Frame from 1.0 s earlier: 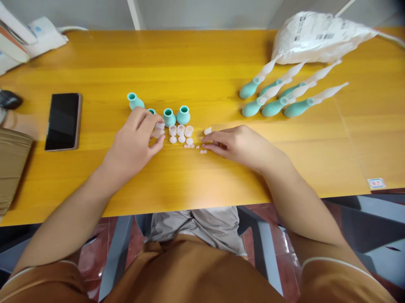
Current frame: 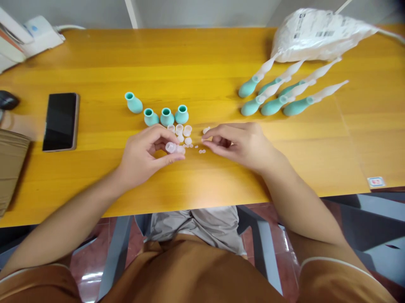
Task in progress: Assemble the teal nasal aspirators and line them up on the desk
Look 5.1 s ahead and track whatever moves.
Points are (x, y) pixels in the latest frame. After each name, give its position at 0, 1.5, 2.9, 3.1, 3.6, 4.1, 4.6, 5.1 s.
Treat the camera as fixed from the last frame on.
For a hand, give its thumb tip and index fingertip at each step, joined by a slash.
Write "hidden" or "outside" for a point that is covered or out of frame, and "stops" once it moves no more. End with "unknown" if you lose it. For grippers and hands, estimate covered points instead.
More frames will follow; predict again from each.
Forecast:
clear plastic aspirator chamber: (175, 148) (182, 162) (181, 161) (180, 159) (179, 157) (178, 155) (178, 154) (178, 150)
tiny translucent valve: (202, 141) (190, 160) (187, 159) hidden hidden hidden hidden hidden
left hand: (187, 157)/(176, 146) (194, 173)/(191, 160) (197, 170)/(183, 161) (196, 168)/(183, 159) (190, 163)/(190, 156) (189, 163)/(188, 156) (184, 157)/(184, 154) (184, 155)/(183, 151)
right hand: (205, 143)/(203, 142) (192, 165)/(187, 162) (194, 165)/(184, 155) (193, 163)/(183, 153) (227, 124)/(215, 122) (222, 126)/(210, 125) (211, 132)/(205, 121) (209, 132)/(204, 133)

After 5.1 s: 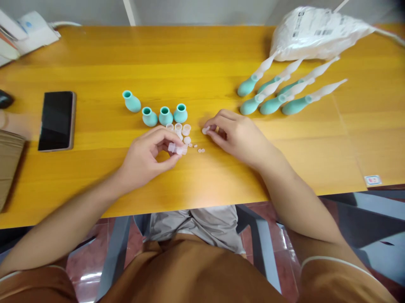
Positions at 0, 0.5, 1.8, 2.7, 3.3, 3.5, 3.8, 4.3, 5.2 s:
white conical nozzle tip: (206, 130) (204, 128) (191, 150) (191, 154) (191, 154) (191, 152) (190, 154) stops
left hand: (183, 154)/(182, 151) (184, 156)/(181, 149) (188, 158)/(177, 153) (189, 160)/(180, 154) (189, 160)/(179, 153) (189, 159)/(176, 153) (189, 164)/(177, 157) (187, 164)/(179, 164) (188, 165)/(179, 161)
right hand: (208, 131)/(203, 132) (211, 128)/(204, 130) (199, 151)/(195, 152) (199, 156)/(201, 160) (197, 158)/(205, 164) (197, 159)/(205, 165) (199, 162)/(204, 167) (199, 161)/(203, 167) (194, 164)/(191, 162)

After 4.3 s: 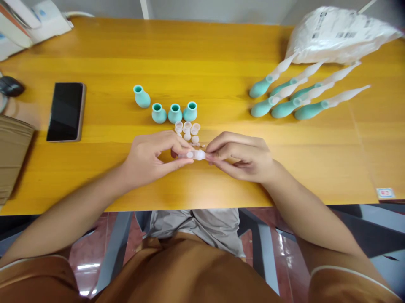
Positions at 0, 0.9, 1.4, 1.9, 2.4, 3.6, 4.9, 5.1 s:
teal rubber bulb: (142, 97) (142, 97) (142, 97) (142, 97) (142, 97) hidden (178, 141) (176, 140)
clear plastic aspirator chamber: (188, 155) (188, 155) (189, 155) (192, 158) (204, 147) (222, 135) (205, 136) (203, 136)
white conical nozzle tip: (200, 155) (200, 155) (201, 155) (204, 157) (221, 143) hidden (221, 133) (220, 134)
left hand: (195, 163)/(188, 162) (196, 164)/(188, 160) (197, 161)/(186, 162) (195, 165)/(191, 165) (159, 128)/(158, 130) unknown
right hand: (208, 161)/(212, 167) (203, 163)/(199, 161) (200, 165)/(202, 162) (200, 166)/(194, 159) (212, 150)/(210, 146) (235, 124)/(237, 146) (214, 142)/(211, 134) (212, 144)/(209, 134)

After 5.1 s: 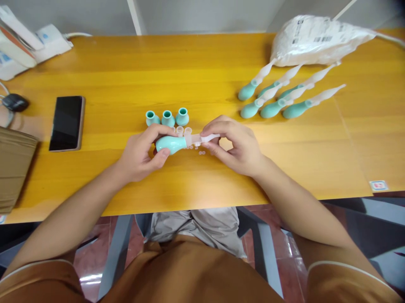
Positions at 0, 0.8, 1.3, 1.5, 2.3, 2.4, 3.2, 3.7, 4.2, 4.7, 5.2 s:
teal rubber bulb: (170, 145) (177, 142) (178, 141) (179, 142) (180, 144) (180, 144) (182, 148) (181, 146) (180, 146) (186, 147) (234, 114)
clear plastic aspirator chamber: (193, 140) (198, 137) (200, 137) (200, 138) (201, 139) (201, 140) (201, 142) (200, 142) (200, 140) (207, 138) (246, 105)
white conical nozzle tip: (209, 137) (213, 137) (213, 138) (214, 138) (213, 138) (213, 138) (213, 138) (212, 138) (212, 136) (220, 132) (259, 94)
left hand: (173, 150)/(177, 137) (181, 155)/(181, 135) (181, 153)/(188, 131) (181, 153)/(186, 131) (182, 155)/(188, 133) (182, 155)/(190, 134) (183, 158)/(190, 137) (183, 158)/(192, 136) (184, 158)/(190, 137) (187, 172)/(188, 133) (181, 158)/(188, 147)
right hand: (202, 146)/(198, 138) (207, 144)/(202, 137) (206, 146)/(196, 137) (207, 147)/(198, 139) (208, 147)/(197, 140) (208, 148)/(197, 140) (208, 148)/(196, 142) (205, 148)/(194, 141) (204, 147)/(196, 136) (220, 137)/(213, 135) (251, 92)/(247, 103)

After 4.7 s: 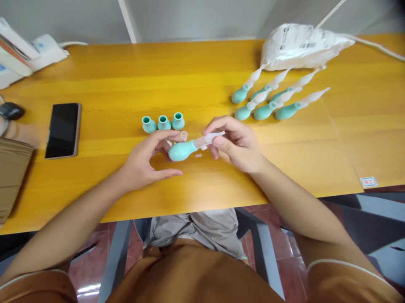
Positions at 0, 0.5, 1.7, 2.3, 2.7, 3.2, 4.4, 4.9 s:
teal rubber bulb: (182, 151) (228, 118) (224, 115) stops
clear plastic aspirator chamber: (201, 142) (238, 110) (232, 107) stops
white conical nozzle tip: (214, 136) (249, 99) (239, 98) stops
white conical nozzle tip: hidden hidden (169, 145) (169, 145) (169, 145) (169, 146) (181, 154) (184, 154)
left hand: (184, 175)/(183, 137) (177, 162)/(184, 151) (177, 164)/(179, 168) (164, 145)/(167, 145) (165, 148)/(168, 144) (166, 150)/(169, 149) (178, 156)/(176, 153) (182, 157)/(181, 156)
right hand: (213, 141)/(207, 139) (242, 97)/(239, 107) (236, 103)/(233, 99) (207, 139)/(194, 140) (198, 146)/(192, 147) (198, 144)/(192, 147) (193, 149)/(191, 151) (190, 152)/(189, 153)

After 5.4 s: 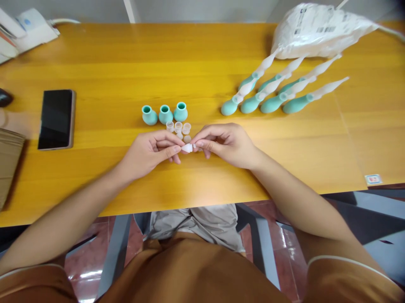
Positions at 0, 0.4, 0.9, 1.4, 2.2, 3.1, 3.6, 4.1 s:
right hand: (193, 145)/(190, 148) (192, 145)/(189, 146) (192, 145)/(193, 146) (192, 147)/(193, 147) (196, 148)/(195, 150) (195, 152)/(192, 154) (202, 141)/(199, 145) (207, 136)/(204, 138)

